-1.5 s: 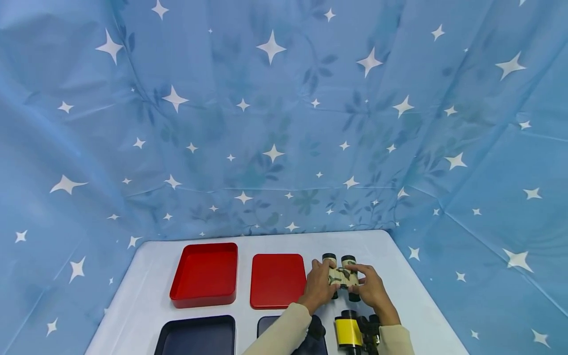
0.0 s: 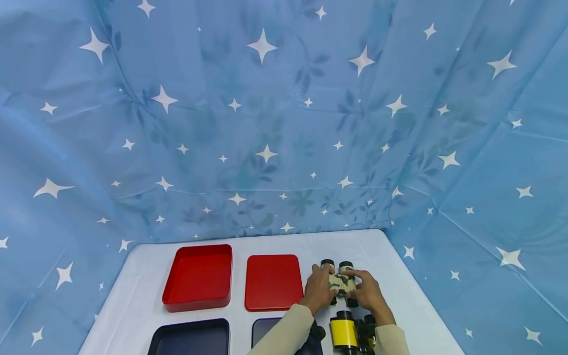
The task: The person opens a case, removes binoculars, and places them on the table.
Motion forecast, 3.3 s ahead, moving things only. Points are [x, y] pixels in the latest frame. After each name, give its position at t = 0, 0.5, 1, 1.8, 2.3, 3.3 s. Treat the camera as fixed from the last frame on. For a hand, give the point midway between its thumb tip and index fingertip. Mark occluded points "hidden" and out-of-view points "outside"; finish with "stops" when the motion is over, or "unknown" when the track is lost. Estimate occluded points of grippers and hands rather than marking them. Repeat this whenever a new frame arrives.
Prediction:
left hand: [340, 282] [341, 282] [336, 278] [320, 281] [301, 287] unknown
right hand: [352, 287] [352, 286] [352, 276] [327, 271] [309, 279] unknown

